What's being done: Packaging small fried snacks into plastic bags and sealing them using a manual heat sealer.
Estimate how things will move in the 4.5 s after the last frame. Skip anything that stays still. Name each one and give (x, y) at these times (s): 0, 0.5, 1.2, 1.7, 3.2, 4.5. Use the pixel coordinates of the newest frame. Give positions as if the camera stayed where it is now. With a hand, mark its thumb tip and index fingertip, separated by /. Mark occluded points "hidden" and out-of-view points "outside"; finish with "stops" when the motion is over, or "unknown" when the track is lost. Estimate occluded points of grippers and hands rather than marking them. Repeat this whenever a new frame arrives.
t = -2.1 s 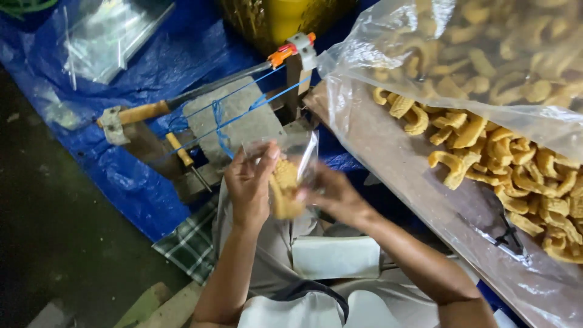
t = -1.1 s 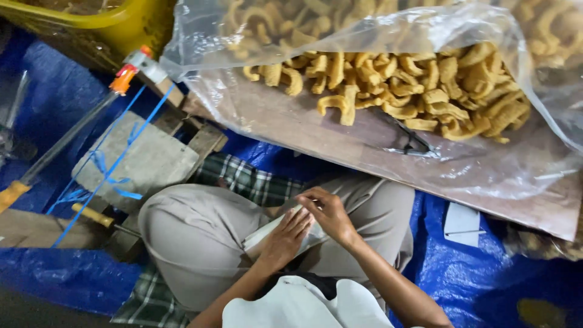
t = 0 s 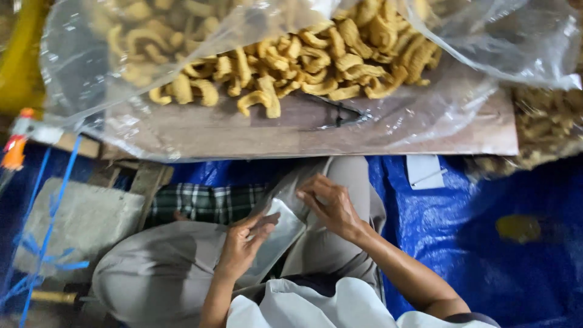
small clear plastic snack bag: (276, 211) (257, 185) (243, 186) (242, 148) (209, 155) (176, 200)
metal tongs: (339, 113) (339, 120) (346, 67) (339, 34) (310, 78) (265, 98)
curved fried snack piece: hidden hidden hidden hidden (205, 160) (171, 203)
left hand: (273, 228)/(276, 219) (250, 208)/(247, 193) (226, 189)/(238, 181) (232, 143)/(244, 145) (192, 157)/(192, 131) (179, 196)/(175, 193)
right hand: (298, 197)/(299, 195) (329, 139)/(337, 97) (343, 75)/(345, 55) (330, 53)/(336, 50) (281, 89)/(274, 64) (246, 129)/(238, 92)

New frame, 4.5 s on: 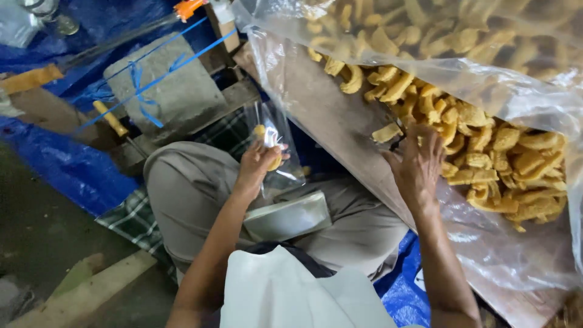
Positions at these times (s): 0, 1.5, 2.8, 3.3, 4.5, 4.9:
small clear plastic snack bag: (273, 150) (298, 160) (325, 108) (349, 94) (315, 122) (247, 136)
metal tongs: (399, 135) (390, 137) (456, 106) (431, 62) hidden (389, 139)
curved fried snack piece: (268, 149) (292, 165) (315, 115) (338, 105) hidden hidden
left hand: (280, 150)/(276, 143) (305, 178)/(299, 151) (324, 134)/(320, 97) (348, 118)/(348, 73) (307, 131)/(315, 101) (219, 112)/(224, 105)
right hand: (378, 153)/(406, 124) (378, 153)/(395, 134) (473, 126)/(474, 110) (463, 87)/(451, 69) (364, 113)/(370, 94) (261, 105)/(259, 113)

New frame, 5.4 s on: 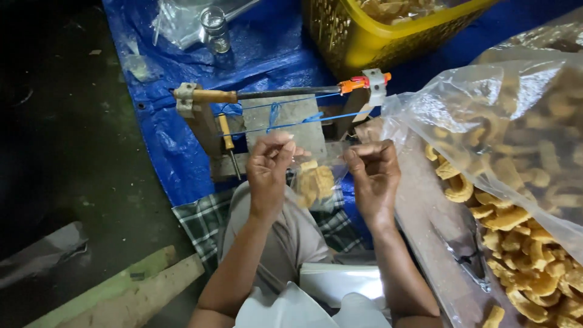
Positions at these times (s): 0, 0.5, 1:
small clear plastic snack bag: (315, 179) (291, 135) (279, 123)
left hand: (290, 143)/(288, 138) (274, 127)/(273, 121) (253, 99)/(238, 114)
right hand: (348, 153)/(350, 158) (314, 126)/(312, 119) (301, 95)/(301, 99)

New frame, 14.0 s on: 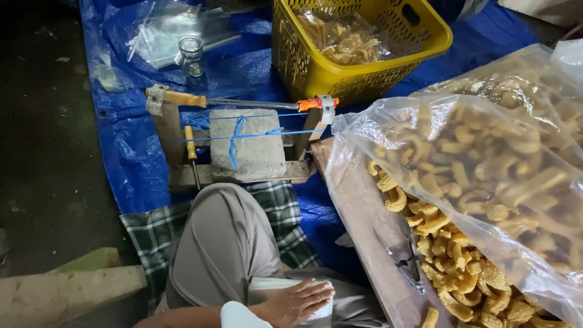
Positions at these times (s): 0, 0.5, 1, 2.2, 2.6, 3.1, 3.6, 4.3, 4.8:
small clear plastic snack bag: hidden hidden (348, 278) (379, 300) (348, 257) (348, 246) (354, 248) outside outside
metal tongs: (404, 260) (404, 260) (404, 260) (404, 260) (390, 252) (450, 252) (461, 284) outside outside
curved fried snack piece: hidden hidden hidden hidden hidden hidden (440, 249) outside outside
left hand: (314, 313)/(332, 300) (310, 325)/(322, 316) (341, 283)/(357, 273) (356, 292)/(363, 290) (328, 253)/(336, 245) (346, 240)/(344, 246) (370, 238)/(370, 243) (368, 327)/outside outside

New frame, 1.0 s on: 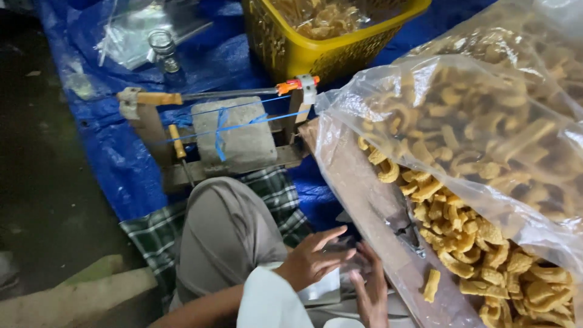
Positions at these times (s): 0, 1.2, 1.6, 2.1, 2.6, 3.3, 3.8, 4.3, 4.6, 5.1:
small clear plastic snack bag: (344, 258) (374, 275) (340, 238) (341, 227) (347, 228) (389, 304) (409, 319) (405, 307) (409, 310) (412, 307)
metal tongs: (408, 231) (408, 231) (388, 227) (445, 218) (458, 247) (446, 316) outside outside outside outside
curved fried snack piece: hidden hidden hidden hidden (431, 216) (400, 303) (419, 310) (403, 294) (414, 308) (418, 302)
curved fried snack piece: hidden (452, 282) (452, 282) (452, 282) (452, 282) (452, 282) (452, 282) (452, 282) (477, 304) (440, 308)
left hand: (337, 264)/(350, 252) (351, 271)/(357, 267) (320, 236)/(327, 228) (337, 222)/(338, 227) (361, 216)/(363, 221) (367, 303)/(404, 298) outside/(417, 318) (404, 317)/(406, 305) (404, 322)/(414, 317) (409, 316)/(419, 309)
right hand: (351, 274)/(358, 257) (397, 278)/(397, 283) (390, 246)/(417, 229) (467, 229)/(468, 221) (472, 266)/(474, 247) outside/(475, 311) outside outside outside outside

